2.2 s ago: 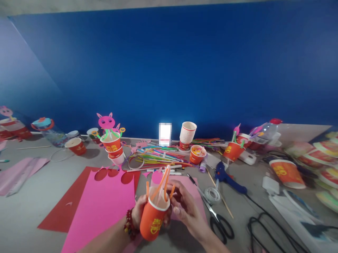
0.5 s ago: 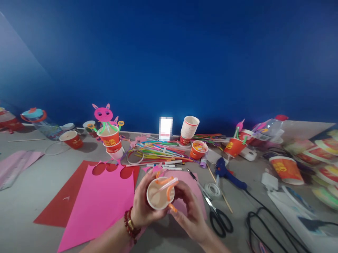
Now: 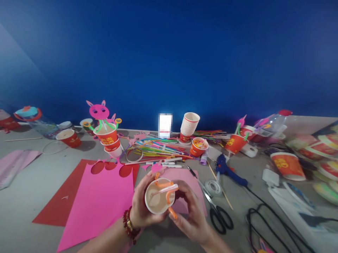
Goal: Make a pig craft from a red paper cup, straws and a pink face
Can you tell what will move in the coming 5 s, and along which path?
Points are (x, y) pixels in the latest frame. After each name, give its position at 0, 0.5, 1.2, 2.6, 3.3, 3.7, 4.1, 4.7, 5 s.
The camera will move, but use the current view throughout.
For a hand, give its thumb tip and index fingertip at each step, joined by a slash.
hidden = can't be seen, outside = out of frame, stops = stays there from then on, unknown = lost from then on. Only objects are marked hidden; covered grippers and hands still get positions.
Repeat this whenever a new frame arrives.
red paper cup with orange straws: (160, 195) (159, 194) (154, 201) (155, 210) (158, 212) stops
left hand: (167, 211)/(148, 174) (166, 207)/(149, 173) (145, 182)/(169, 176) (147, 190)/(174, 188) (150, 196)/(171, 201) (152, 200)/(169, 196) (153, 200)/(172, 199) (151, 198)/(171, 199) (151, 198)/(171, 201)
right hand: (173, 213)/(172, 185) (172, 211)/(172, 184) (186, 181)/(181, 183) (179, 206)/(174, 188) (175, 209)/(171, 185) (175, 213)/(169, 185) (174, 214)/(168, 187) (175, 217)/(167, 188) (175, 217)/(166, 188)

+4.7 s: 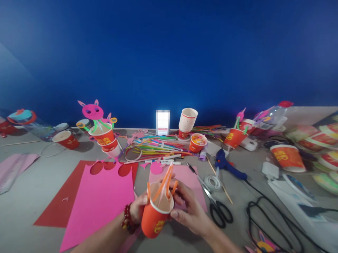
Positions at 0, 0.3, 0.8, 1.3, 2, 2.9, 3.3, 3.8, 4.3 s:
red paper cup with orange straws: (157, 212) (157, 212) (157, 211) (157, 211) (156, 207) (157, 212) (159, 214) (159, 214) (162, 204)
left hand: (149, 197)/(170, 197) (149, 197)/(170, 199) (148, 196)/(171, 194) (149, 198)/(171, 188) (147, 194)/(170, 185) (149, 198)/(172, 182) (152, 196)/(171, 175) (155, 188)/(171, 179) (159, 182)/(163, 181)
right hand: (173, 215)/(165, 186) (173, 216)/(165, 187) (172, 216)/(165, 186) (175, 209)/(165, 183) (173, 196)/(163, 187) (176, 196)/(168, 192) (176, 195)/(174, 198) (175, 199)/(177, 200) (179, 194)/(179, 198)

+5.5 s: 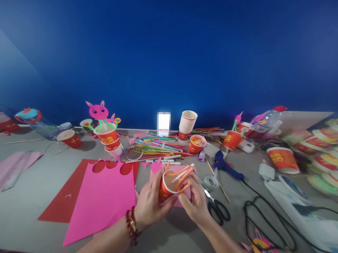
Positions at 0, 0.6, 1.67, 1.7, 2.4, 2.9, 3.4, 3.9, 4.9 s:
red paper cup with orange straws: (171, 184) (168, 185) (165, 183) (165, 182) (161, 179) (160, 178) (160, 180) (161, 180) (163, 181)
left hand: (171, 195)/(166, 169) (173, 192)/(164, 170) (171, 192)/(161, 169) (171, 193)/(162, 169) (167, 186)/(157, 165) (165, 185)/(157, 166) (164, 187)/(156, 170) (167, 189)/(155, 169) (166, 191)/(160, 170)
right hand: (183, 189)/(182, 192) (181, 189)/(176, 190) (176, 193)/(174, 193) (176, 193)/(174, 193) (178, 185)/(175, 170) (169, 193)/(172, 170) (169, 195)/(170, 173) (169, 192)/(170, 172) (172, 190)/(172, 189)

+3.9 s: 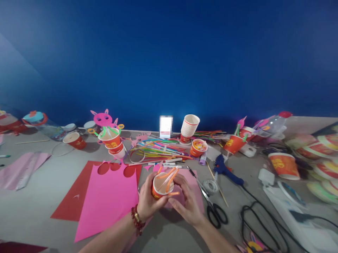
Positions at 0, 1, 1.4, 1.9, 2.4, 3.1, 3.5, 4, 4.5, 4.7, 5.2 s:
red paper cup with orange straws: (163, 185) (165, 186) (165, 186) (165, 186) (165, 185) (172, 199) (174, 201) stops
left hand: (168, 193)/(157, 174) (168, 195)/(162, 174) (168, 195)/(162, 175) (170, 195)/(162, 174) (168, 194)/(161, 174) (177, 213)/(173, 184) (178, 216)/(175, 187) (179, 218)/(174, 189) (177, 217)/(173, 188) (177, 217)/(173, 188) (178, 217)/(175, 186)
right hand: (170, 198)/(172, 178) (174, 196)/(174, 195) (174, 196)/(174, 196) (174, 196)/(174, 194) (173, 196)/(174, 192) (185, 192)/(177, 185) (174, 190)/(175, 191) stops

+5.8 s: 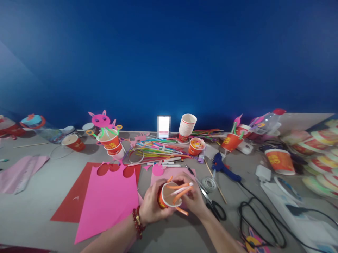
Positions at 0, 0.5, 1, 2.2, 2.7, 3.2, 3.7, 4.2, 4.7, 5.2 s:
red paper cup with orange straws: (170, 195) (161, 182) (152, 179) (155, 183) (157, 183) (161, 186) (162, 187) (161, 186) (163, 190) (164, 189)
left hand: (174, 205)/(169, 182) (164, 189)/(156, 171) (154, 170)/(151, 167) (156, 174)/(159, 173) (158, 177)/(154, 169) (162, 191)/(152, 174) (164, 195)/(154, 176) (165, 193)/(155, 176) (166, 198)/(157, 179) (168, 197)/(158, 177)
right hand: (177, 190)/(173, 184) (179, 177)/(177, 181) (181, 176)/(181, 186) (174, 181)/(173, 184) (171, 186)/(168, 183) (170, 196)/(166, 185) (166, 199)/(165, 184) unknown

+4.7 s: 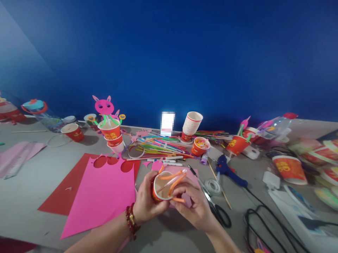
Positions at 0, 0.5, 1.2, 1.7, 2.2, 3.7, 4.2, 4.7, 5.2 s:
red paper cup with orange straws: (164, 186) (164, 185) (165, 185) (164, 185) (163, 186) (172, 198) (169, 190) (169, 193) (167, 190)
left hand: (166, 196)/(158, 174) (168, 195)/(159, 172) (173, 198)/(160, 172) (173, 197)/(161, 172) (173, 203)/(159, 173) (180, 221)/(170, 180) (179, 209)/(164, 176) (179, 212)/(166, 178) (176, 206)/(162, 175)
right hand: (173, 199)/(173, 198) (173, 197)/(174, 197) (173, 200)/(176, 197) (176, 202)/(176, 197) (177, 203)/(173, 197) (175, 187)/(174, 184) (178, 188)/(173, 178) (176, 188)/(172, 178) (182, 184)/(181, 191)

